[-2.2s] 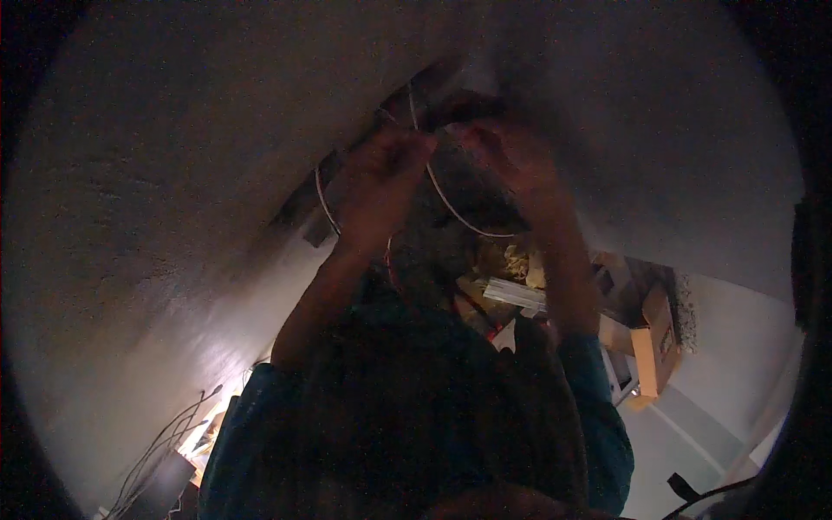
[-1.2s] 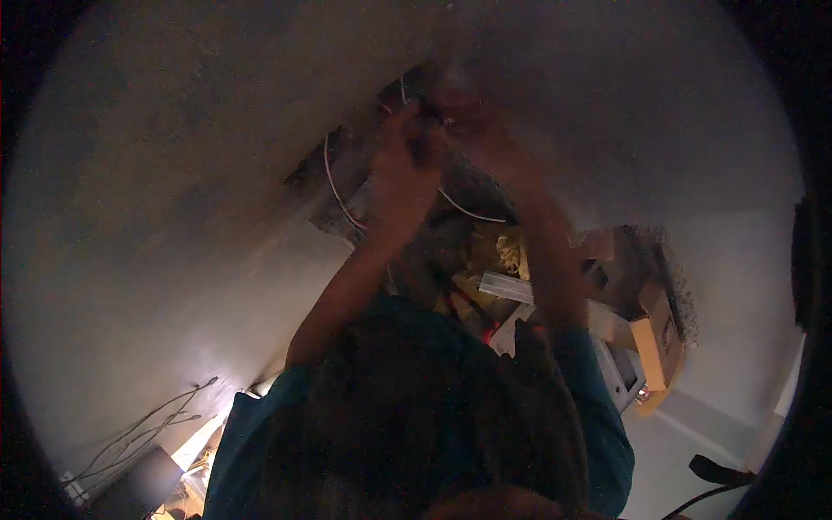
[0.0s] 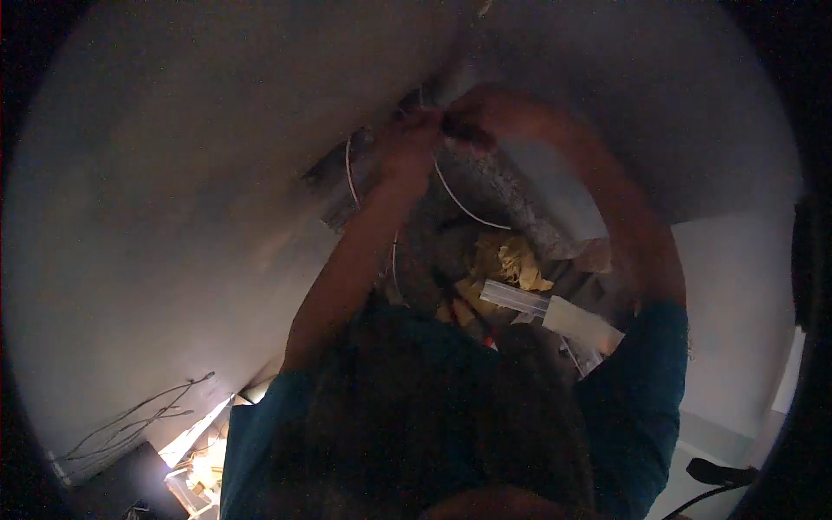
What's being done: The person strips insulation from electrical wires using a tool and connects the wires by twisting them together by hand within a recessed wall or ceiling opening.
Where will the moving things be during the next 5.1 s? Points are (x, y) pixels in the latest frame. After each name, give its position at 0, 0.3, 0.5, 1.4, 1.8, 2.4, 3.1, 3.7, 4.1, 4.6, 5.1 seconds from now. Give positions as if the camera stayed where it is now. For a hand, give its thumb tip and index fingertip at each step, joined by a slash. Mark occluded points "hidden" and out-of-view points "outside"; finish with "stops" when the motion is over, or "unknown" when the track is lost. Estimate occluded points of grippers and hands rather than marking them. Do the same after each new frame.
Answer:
black electrical tape roll: (465, 130) (477, 129) (555, 155) hidden hidden hidden (459, 273) (453, 263) (446, 262) (446, 266) hidden
long white wire: (394, 257) (394, 257) (394, 257) (394, 257) (394, 257) (394, 285) (396, 233) (405, 285) (398, 290) (399, 273) (399, 273)
bunch of red, white and dark wires: (351, 182) (351, 182) (351, 182) (351, 182) (351, 182) (351, 182) (351, 182) (351, 182) (351, 182) (359, 199) (331, 211)
left hand: (443, 116)/(444, 117) (453, 121)/(450, 111) (460, 94)/(452, 84) (445, 88)/(443, 99) (437, 97)/(443, 95) (436, 165)/(445, 158) (415, 276)/(422, 252) (441, 309)/(438, 297) (414, 317)/(413, 315) (372, 221)/(364, 209) (320, 217)/(318, 209)
right hand: (458, 128)/(454, 139) (474, 131)/(458, 122) (540, 158)/(515, 145) (562, 386)/(569, 371) (529, 379)/(538, 363) (488, 330)/(483, 324) (462, 279)/(474, 266) (453, 268)/(461, 256) (454, 263)/(455, 250) (457, 268)/(464, 251) (425, 202)/(423, 187)

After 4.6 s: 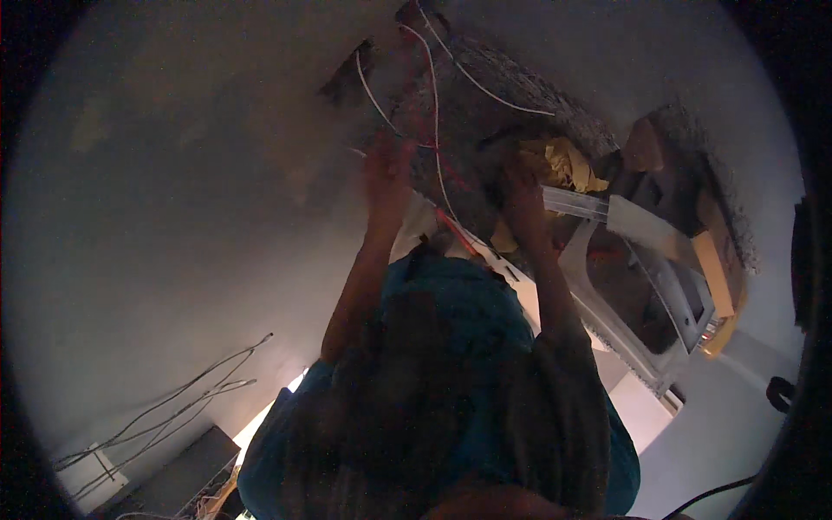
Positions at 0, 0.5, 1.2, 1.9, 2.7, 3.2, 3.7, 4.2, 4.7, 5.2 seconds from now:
red and black pliers: (501, 238) (501, 238) (501, 238) (501, 238) (516, 224) (507, 225) (515, 234) (556, 175) (509, 102) (493, 84)
red wire: (413, 104) (413, 104) (427, 83) (435, 105) (444, 158) (444, 147) (442, 161) (442, 168) (434, 90) (435, 94)
bunch of red, white and dark wires: (387, 125) (363, 146) (377, 120) stops
left hand: (408, 149)/(398, 142) (356, 159)/(352, 154) (420, 142)/(398, 115) (420, 111)/(419, 96) (445, 84)/(442, 81) (428, 71)/(431, 75) (423, 73)/(427, 71) (430, 78)/(435, 76) stops
right hand: (508, 184)/(510, 165) (454, 115)/(449, 103) (428, 88)/(437, 84) (438, 99)/(436, 90) (534, 242)/(531, 228) (519, 244)/(523, 222) (510, 259)/(514, 236) (550, 192)/(543, 176) (508, 110)/(506, 102) (506, 95)/(498, 82)

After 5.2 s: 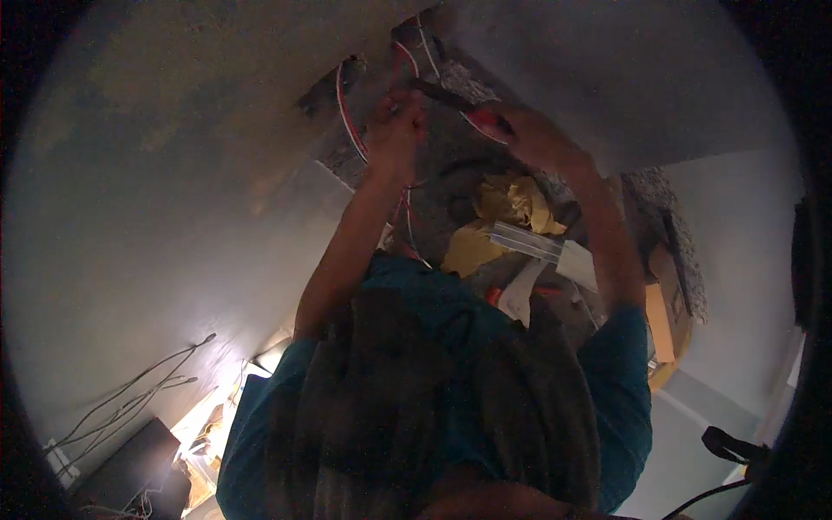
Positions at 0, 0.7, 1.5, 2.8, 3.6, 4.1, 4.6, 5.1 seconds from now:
red and black pliers: (476, 113) (472, 96) (437, 90) (506, 168) (504, 305) (408, 300) (439, 386) (459, 484)
long white wire: (410, 227) (410, 227) (410, 227) (410, 227) (417, 244) (391, 218) (417, 248) (416, 222)
red wire: (416, 114) (411, 114) (397, 126) (384, 145) stops
left hand: (416, 97)/(414, 97) (414, 102)/(415, 102) (397, 110)/(397, 110) (455, 193)/(459, 190) (415, 224)/(420, 218) (420, 320)/(426, 317) (390, 359)/(404, 353) (378, 320)/(389, 306)
right hand: (488, 129)/(482, 113) (506, 114)/(478, 94) (461, 102)/(440, 86) (509, 194)/(522, 171) (495, 315)/(500, 305) (391, 307)/(400, 296) (427, 377)/(437, 374) (457, 462)/(457, 462)

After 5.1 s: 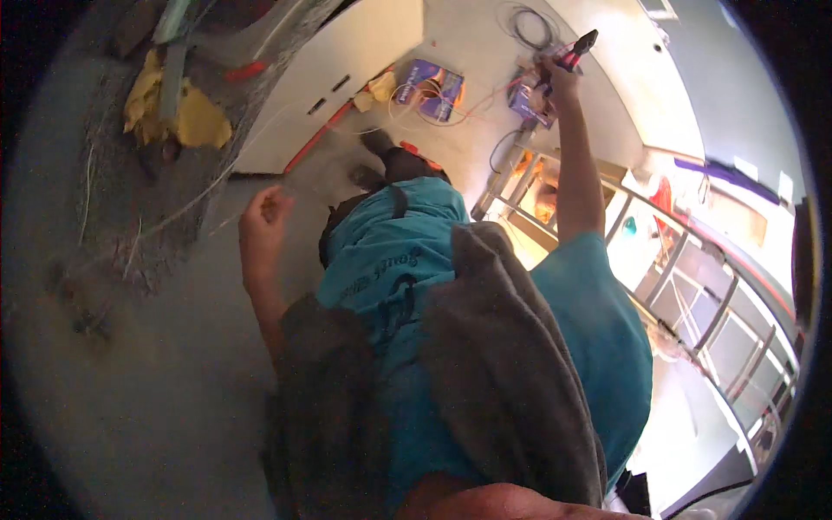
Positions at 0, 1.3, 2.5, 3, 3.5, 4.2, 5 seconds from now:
red and black pliers: (571, 57) (463, 90) hidden (427, 47) (246, 52) (68, 261) (59, 246)
long white wire: (227, 173) (265, 171) (201, 262) (186, 244) (123, 274) (94, 270) (156, 248)
red wire: (126, 266) (126, 266) (126, 266) (126, 266) (126, 266) (92, 276) (109, 269)
left hand: (290, 200)/(278, 189) (274, 142)/(307, 158) (259, 241)/(272, 243) (254, 231)/(257, 232) (109, 259)/(108, 268) (103, 267)/(92, 281) (98, 274)/(102, 277)
right hand: (543, 59)/(544, 60) (461, 89)/(443, 85) outside (413, 60)/(420, 61) (256, 83)/(260, 77) (79, 268)/(76, 257) (78, 263)/(74, 255)

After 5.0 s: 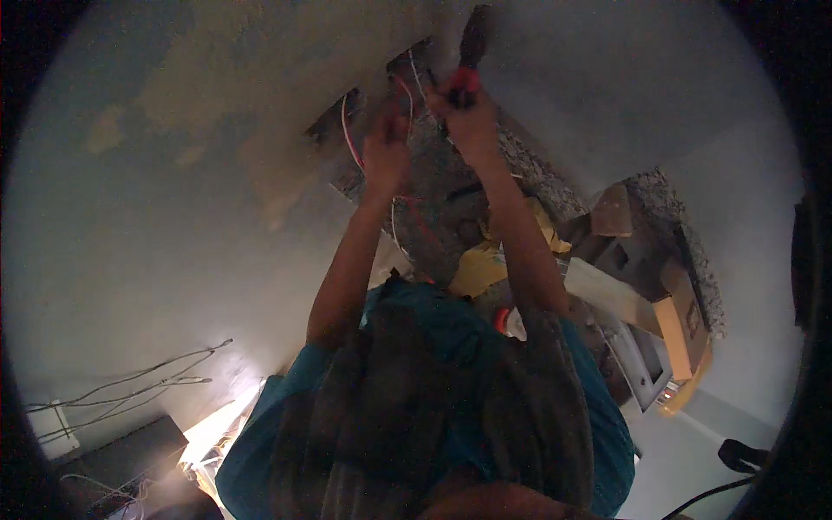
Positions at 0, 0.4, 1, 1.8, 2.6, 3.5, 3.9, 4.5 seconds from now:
red and black pliers: (465, 75) (446, 77) (448, 86) (445, 95) (453, 127) (521, 147) (505, 126) (428, 119)
long white wire: (394, 214) (399, 210) (404, 107) (403, 198) (403, 211) (407, 197) (401, 197) (390, 199)
red wire: (400, 123) (426, 144) (425, 114) (429, 140) (433, 145) (456, 146) (448, 138) (403, 93)
left hand: (402, 121)/(397, 112) (413, 108)/(410, 101) (423, 103)/(402, 84) (417, 99)/(410, 95) (419, 101)/(412, 94) (416, 102)/(407, 89) (415, 108)/(403, 92) (409, 100)/(403, 96)
right hand: (430, 98)/(442, 91) (429, 93)/(445, 77) (431, 105)/(438, 91) (432, 111)/(438, 100) (441, 146)/(453, 134) (483, 151)/(496, 142) (472, 135)/(474, 131) (402, 131)/(407, 132)

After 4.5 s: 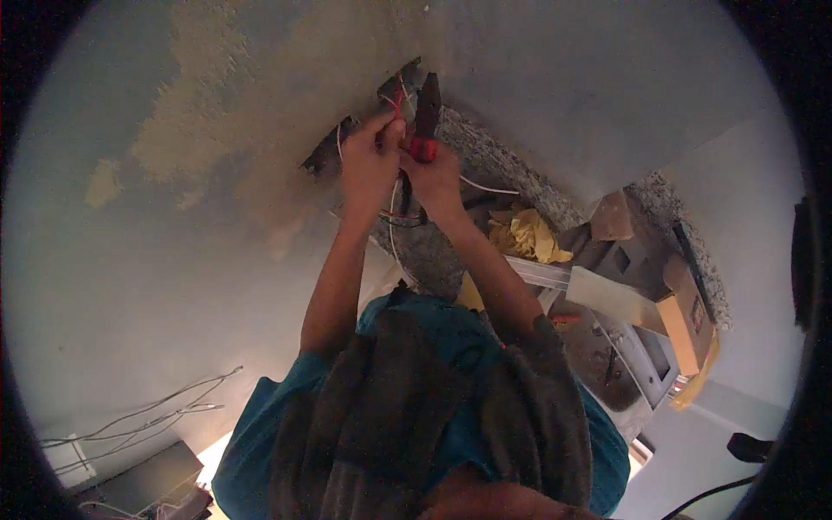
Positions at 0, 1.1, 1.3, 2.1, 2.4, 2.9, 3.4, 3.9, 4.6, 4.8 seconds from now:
red and black pliers: (424, 140) (437, 65) (441, 63) (446, 59) (445, 59) (449, 46) (493, 25) (547, 47) (583, 99) (571, 99)
red wire: (398, 114) (414, 91) (415, 88) (414, 85) (409, 106) (416, 84) (423, 46) (442, 38) (472, 62) (467, 54)
left hand: (404, 125)/(398, 119) (417, 110)/(414, 101) (415, 109)/(412, 96) (411, 158)/(403, 86) (411, 154)/(396, 83) (418, 152)/(393, 88) (424, 124)/(398, 84) (417, 117)/(395, 83) (401, 119)/(400, 95) (399, 116)/(400, 91)
right hand: (399, 155)/(404, 155) (417, 81)/(428, 74) (414, 83)/(425, 75) (422, 83)/(428, 71) (421, 81)/(427, 68) (417, 59)/(428, 56) (443, 28)/(463, 23) (480, 31)/(512, 29) (526, 70)/(564, 78) (520, 74)/(549, 75)

